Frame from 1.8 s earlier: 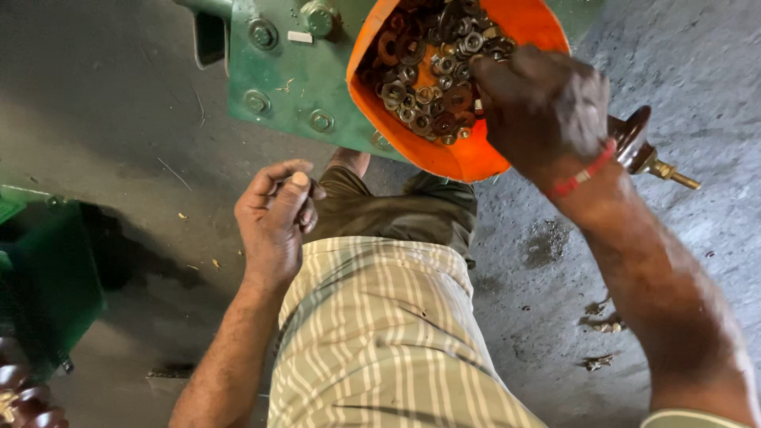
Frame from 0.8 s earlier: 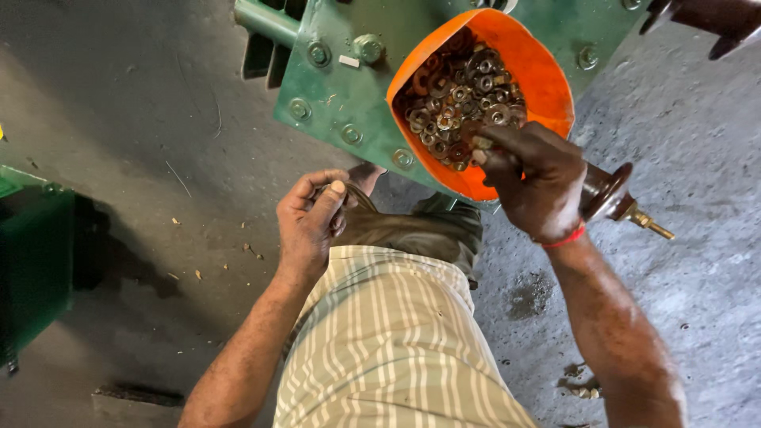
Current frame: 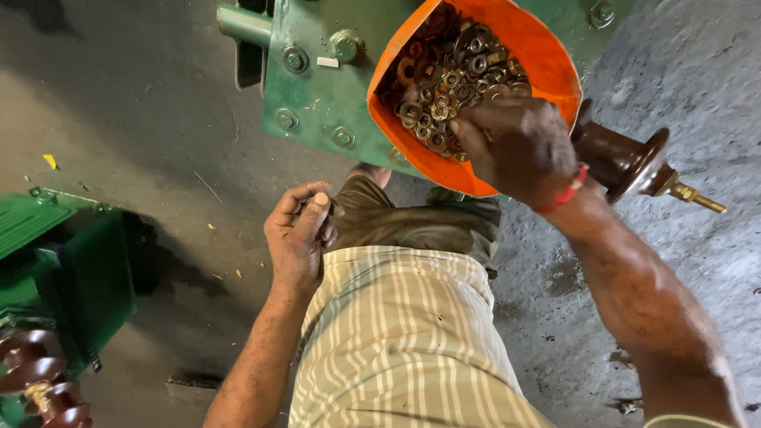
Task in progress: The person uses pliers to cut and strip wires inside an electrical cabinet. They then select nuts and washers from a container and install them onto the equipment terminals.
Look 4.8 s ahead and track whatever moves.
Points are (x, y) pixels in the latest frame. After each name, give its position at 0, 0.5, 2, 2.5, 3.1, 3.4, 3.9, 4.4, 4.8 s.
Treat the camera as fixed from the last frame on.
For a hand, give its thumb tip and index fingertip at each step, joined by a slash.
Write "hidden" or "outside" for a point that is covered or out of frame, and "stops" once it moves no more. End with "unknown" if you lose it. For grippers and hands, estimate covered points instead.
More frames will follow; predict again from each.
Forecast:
stack of metal washers: hidden hidden hidden hidden hidden hidden (330, 212) (343, 188) (374, 176)
handful of brass nuts: hidden hidden hidden hidden hidden (467, 143) (463, 193) (461, 180) (474, 183)
left hand: (321, 198)/(326, 189) (324, 196)/(330, 187) (310, 201)/(317, 193) (323, 190)/(330, 179) (323, 182)/(330, 172) (327, 176)/(334, 167) (330, 175)/(337, 167) (353, 201)/(344, 168) (362, 183)/(378, 155)
right hand: (462, 119)/(470, 121) (426, 66)/(421, 47) (424, 103)/(428, 96) (403, 91)/(400, 74) (439, 100)/(431, 94) (474, 140)/(449, 128) (582, 149)/(465, 125) (521, 151)/(465, 147) (525, 188)/(492, 155)

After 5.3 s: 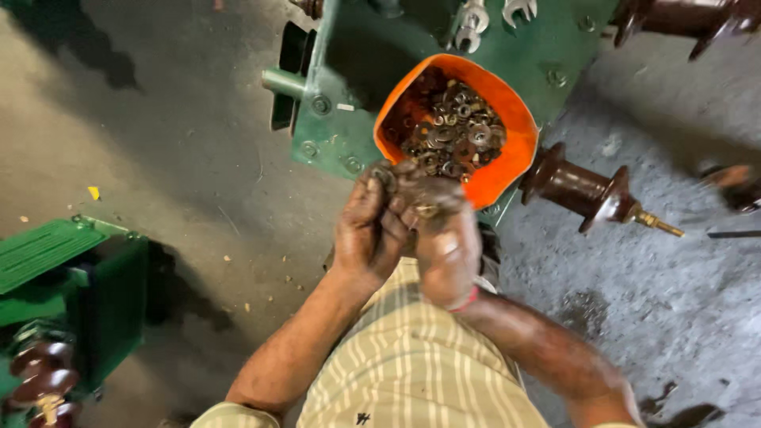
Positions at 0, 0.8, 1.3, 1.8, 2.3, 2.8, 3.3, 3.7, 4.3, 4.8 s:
stack of metal washers: (383, 180) (327, 172) (314, 169) (302, 165) (304, 159) (305, 158) (307, 150) (312, 146) stops
handful of brass nuts: (426, 210) (313, 198) (294, 192) (280, 186) (282, 179) (282, 178) (285, 171) (288, 168) stops
left hand: (374, 183)/(386, 166) (312, 168)/(333, 167) (298, 162)/(318, 164) (284, 154)/(307, 160) (288, 149)/(311, 154) (289, 145)/(313, 152) (292, 139)/(316, 145) (298, 136)/(320, 141) stops
right hand: (451, 225)/(423, 201) (440, 140)/(436, 118) (451, 138)/(448, 109) (429, 142)/(437, 123) (459, 153)/(462, 142) (454, 133)/(460, 121) (464, 148)/(463, 128) (484, 159)/(492, 139) (494, 149)/(486, 142) (455, 123)/(462, 116)

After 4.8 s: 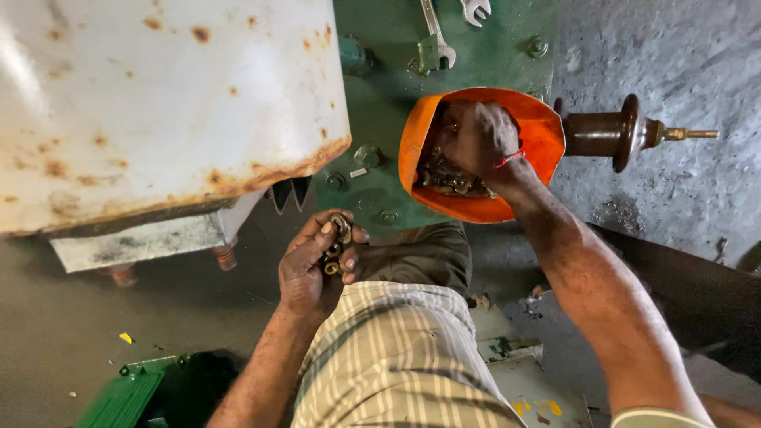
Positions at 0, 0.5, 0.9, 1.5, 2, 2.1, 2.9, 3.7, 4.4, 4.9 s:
stack of metal washers: (341, 227) (339, 231) (335, 239) (339, 234) (326, 242) (324, 238) (398, 243) (446, 358) (419, 421) (425, 297)
handful of brass nuts: (332, 259) (331, 262) (328, 270) (330, 266) (319, 275) (318, 269) (385, 276) (422, 377) outside (371, 357)
few flat round washers: hidden hidden hidden hidden hidden hidden (510, 243) (462, 400) outside hidden
left hand: (323, 227)/(343, 217) (323, 232)/(341, 223) (319, 238)/(337, 228) (323, 236)/(340, 226) (309, 243)/(328, 232) (308, 241)/(327, 229) (387, 241)/(400, 230) (442, 345)/(455, 350) (416, 414)/(424, 427) (415, 289)/(430, 292)
right hand: (444, 131)/(447, 121) (476, 134)/(468, 125) (463, 142)/(454, 126) (452, 150)/(448, 140) (444, 165)/(443, 154) (463, 176)/(461, 163) (562, 241)/(512, 210) (429, 405)/(428, 382) outside (366, 398)/(385, 347)

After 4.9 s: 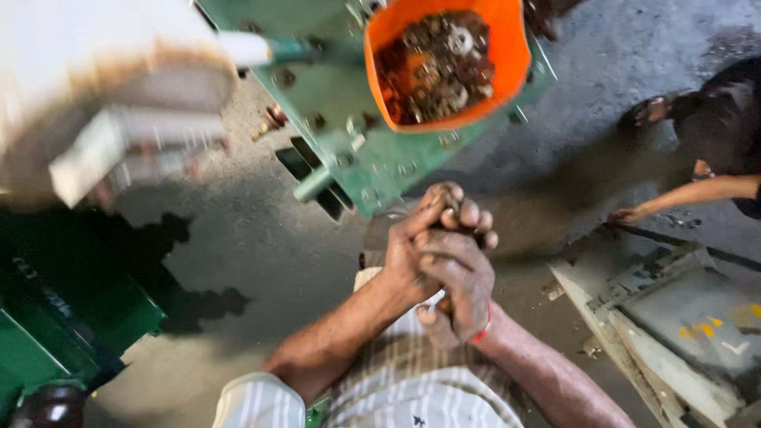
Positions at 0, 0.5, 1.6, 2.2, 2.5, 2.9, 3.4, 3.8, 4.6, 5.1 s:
stack of metal washers: (449, 204) (354, 167) (335, 182) (328, 180) (326, 179) (327, 175) (319, 175) (323, 175) (393, 182) (567, 397)
handful of brass nuts: (439, 290) (346, 190) (326, 201) (317, 199) (316, 199) (315, 195) (311, 194) (313, 195) (379, 211) (535, 411)
few flat round washers: hidden hidden hidden hidden hidden hidden hidden hidden (537, 144) outside
left hand: (434, 201)/(453, 199) (341, 165)/(361, 164) (324, 180)/(340, 180) (318, 176)/(333, 176) (315, 175)/(330, 175) (317, 170)/(332, 170) (310, 172)/(324, 171) (311, 172)/(329, 171) (380, 179)/(400, 179) (571, 394)/(576, 387)
right hand: (424, 312)/(424, 262) (498, 156)/(498, 140) (445, 80)/(452, 57) (438, 130)/(433, 114) (461, 82)/(464, 70) (465, 86)/(457, 86) (442, 75)/(447, 63) (452, 84)/(451, 69) (545, 149)/(536, 135) outside

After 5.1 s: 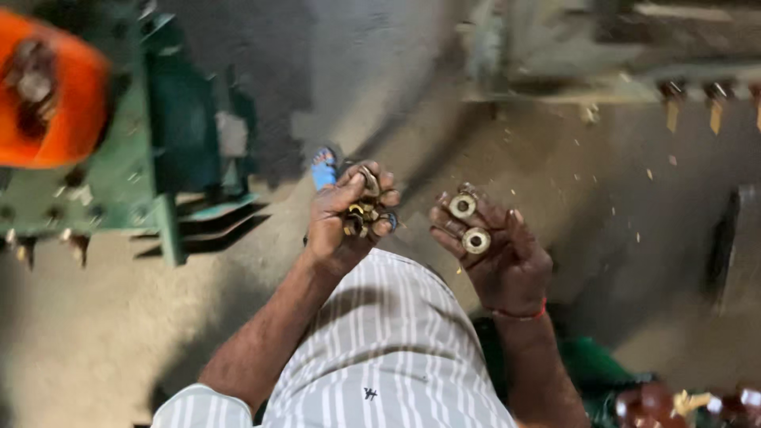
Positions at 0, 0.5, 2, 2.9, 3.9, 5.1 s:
stack of metal washers: (369, 182) (633, 183) (743, 64) (741, 2) outside outside
handful of brass nuts: (359, 219) (602, 205) hidden hidden hidden outside
few flat round washers: (470, 224) (681, 239) hidden (664, 87) hidden hidden
left hand: (359, 178)/(373, 168) (630, 168)/(639, 175) (734, 50)/(733, 73) outside/(728, 11) outside outside
right hand: (520, 213)/(470, 190) (743, 248)/(689, 213) outside (676, 79)/(657, 88) (675, 109)/(647, 114) outside

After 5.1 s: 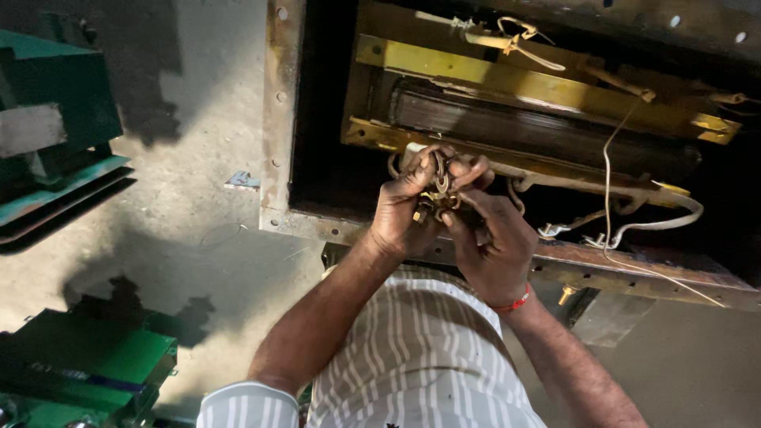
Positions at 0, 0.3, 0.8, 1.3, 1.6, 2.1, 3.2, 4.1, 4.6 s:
handful of brass nuts: (430, 204) (426, 195) (416, 196) hidden hidden hidden hidden hidden hidden
single brass hex nut: (449, 204) (444, 211) (469, 193) (478, 178) hidden hidden hidden hidden hidden
left hand: (425, 158)/(451, 157) (422, 145)/(442, 153) (429, 135)/(442, 164) (433, 132)/(435, 155) (425, 182)/(417, 178) (414, 197)/(412, 188) (405, 210)/(412, 206) (421, 201)/(422, 195) (417, 197)/(422, 194)
right hand: (450, 217)/(467, 196) (450, 215)/(461, 201) (471, 200)/(479, 186) (476, 183)/(479, 175) (428, 206)/(436, 194) (430, 205)/(435, 199) (431, 211)/(436, 202) (414, 198)/(435, 178) (413, 203)/(428, 196)

